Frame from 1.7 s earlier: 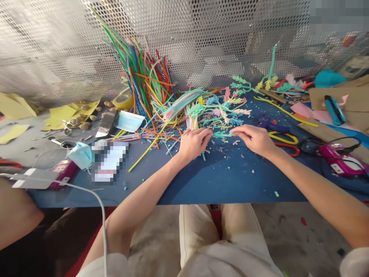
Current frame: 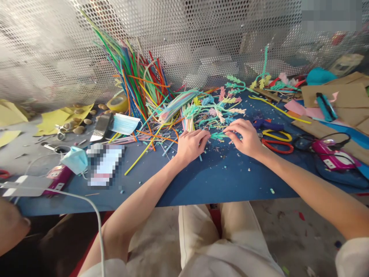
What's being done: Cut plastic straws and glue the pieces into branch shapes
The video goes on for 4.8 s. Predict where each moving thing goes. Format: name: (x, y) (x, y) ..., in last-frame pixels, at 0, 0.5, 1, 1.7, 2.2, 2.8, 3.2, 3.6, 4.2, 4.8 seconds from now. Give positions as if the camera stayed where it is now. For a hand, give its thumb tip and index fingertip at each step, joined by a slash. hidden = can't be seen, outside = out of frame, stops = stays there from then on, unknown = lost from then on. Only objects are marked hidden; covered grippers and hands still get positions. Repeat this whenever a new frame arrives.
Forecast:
small mint green branch: (217, 136) (216, 135) (217, 135) (213, 129) (224, 143) (220, 146) stops
short mint green straw piece: hidden hidden hidden hidden hidden hidden hidden hidden (228, 111) (221, 133)
left hand: (208, 136)/(208, 137) (207, 134)/(207, 133) (209, 137)/(209, 135) (203, 132)/(203, 131) (213, 145)/(213, 146) (200, 130)/(201, 134) (190, 106)/(191, 107) (211, 121)/(211, 122) (213, 114)/(215, 114) (216, 135)/(214, 135)
right hand: (227, 133)/(225, 133) (228, 135)/(227, 137) (230, 134)/(228, 138) (264, 112)/(267, 104) (266, 115)/(272, 109) (266, 114)/(268, 109) (263, 110)/(262, 105) (260, 111)/(256, 108) (241, 121)/(237, 115) (227, 132)/(225, 133)

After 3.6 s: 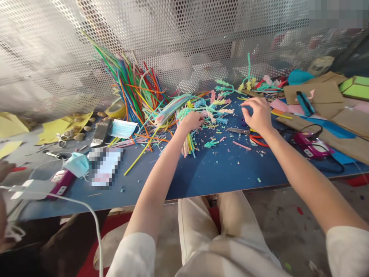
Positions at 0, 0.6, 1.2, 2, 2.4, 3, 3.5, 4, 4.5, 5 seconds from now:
red and yellow handled scissors: (250, 135) (250, 135) (250, 135) (250, 135) (250, 135) (251, 135) (245, 121) (234, 128) (224, 135) (224, 136)
short mint green straw piece: hidden (216, 112) (210, 132) (211, 133) (211, 126) (197, 119) (191, 115) (198, 119) (203, 123) (203, 124)
left hand: (203, 122)/(203, 123) (203, 115)/(205, 115) (206, 134)/(206, 134) (209, 135)/(210, 132) (203, 130)/(203, 130) (198, 124)/(197, 126) (193, 121)/(194, 122) (198, 125)/(199, 125) (203, 128)/(205, 128) (205, 128)/(205, 130)
right hand: (245, 110)/(241, 108) (228, 119)/(224, 115) (215, 130)/(215, 131) (213, 133)/(213, 134) (221, 125)/(221, 128) (255, 142)/(261, 136) (242, 127)/(249, 128) (227, 136)/(236, 130) (217, 144)/(227, 140) (215, 144)/(229, 140)

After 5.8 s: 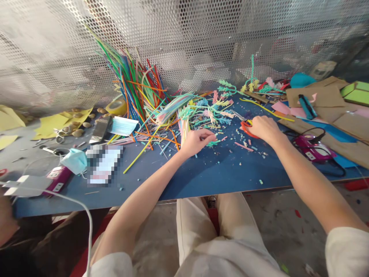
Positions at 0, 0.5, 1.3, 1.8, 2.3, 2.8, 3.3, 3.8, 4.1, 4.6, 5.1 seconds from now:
small mint green branch: (213, 143) (213, 143) (213, 143) (212, 136) (211, 132) (213, 135) (215, 130) (212, 126) (209, 125) stops
short mint green straw piece: (216, 138) (218, 138) (219, 146) stops
left hand: (215, 137)/(213, 138) (214, 138)/(214, 136) (201, 129)/(200, 129) (204, 138)/(204, 139) (204, 134)/(205, 135) (208, 137)/(209, 138) (205, 133)/(205, 133) (202, 129)/(202, 129) (199, 128)/(199, 129) stops
right hand: (241, 126)/(254, 130) (222, 136)/(220, 130) (223, 138)/(223, 141) (219, 136)/(220, 137) (219, 132)/(216, 130) (217, 133)/(218, 135) (254, 99)/(253, 103) (234, 120)/(232, 123) (228, 137)/(226, 140) (256, 111)/(258, 110) unknown

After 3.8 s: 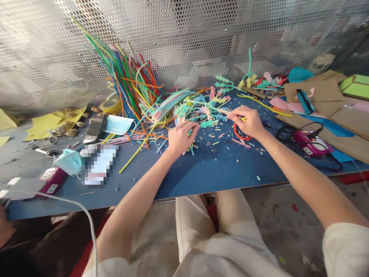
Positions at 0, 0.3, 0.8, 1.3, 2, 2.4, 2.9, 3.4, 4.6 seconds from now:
dark blue glue gun: (261, 122) (261, 122) (261, 122) (261, 122) (261, 122) (261, 122) (263, 123) (310, 56) (233, 121)
small mint green branch: (208, 123) (205, 122) (205, 121) (205, 121) (206, 125) (205, 125) (203, 124) (199, 121) (206, 123)
right hand: (231, 117)/(228, 120) (225, 134)/(223, 137) (254, 107)/(255, 106) unknown

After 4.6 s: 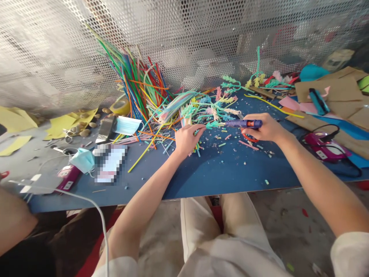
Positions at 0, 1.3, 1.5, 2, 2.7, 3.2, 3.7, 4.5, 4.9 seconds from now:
dark blue glue gun: (243, 124) (243, 125) (243, 125) (251, 108) (267, 116) stops
short mint green straw piece: (221, 145) (221, 145) (221, 145) (221, 145) (222, 145) (225, 131) (226, 125) (225, 128) (224, 128)
right hand: (241, 132)/(244, 130) (241, 134)/(250, 133) (240, 134)/(250, 133) (247, 116)/(255, 116) (222, 146)/(224, 145) (229, 132)/(226, 132) (232, 127)/(230, 128) (229, 130)/(226, 131) (228, 130)/(225, 129)

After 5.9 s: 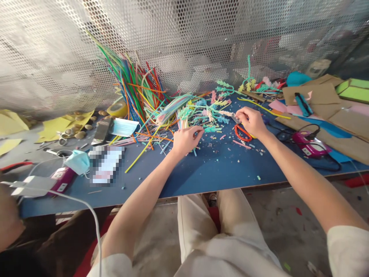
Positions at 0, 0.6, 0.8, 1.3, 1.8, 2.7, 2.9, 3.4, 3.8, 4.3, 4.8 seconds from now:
small mint green branch: (212, 129) (211, 149) stops
long mint green straw: hidden hidden hidden hidden hidden hidden hidden hidden hidden (170, 57) (213, 74)
left hand: (202, 131)/(202, 131) (199, 144)/(200, 144) (206, 129)/(207, 131) (213, 133)/(213, 132) (212, 134)/(213, 133) (208, 130)/(208, 132) (199, 127)/(199, 132) (159, 106)/(157, 107) (154, 118)/(152, 117) (173, 87)/(172, 87) (213, 103)/(208, 105)
right hand: (238, 114)/(235, 118) (236, 118)/(237, 121) (227, 122)/(229, 125) (212, 129)/(215, 129) (213, 132)/(210, 127) (214, 129)/(210, 132) (212, 131)/(212, 132) (212, 132)/(213, 134) (212, 131)/(212, 134) (212, 128)/(210, 129) (217, 119)/(215, 127)

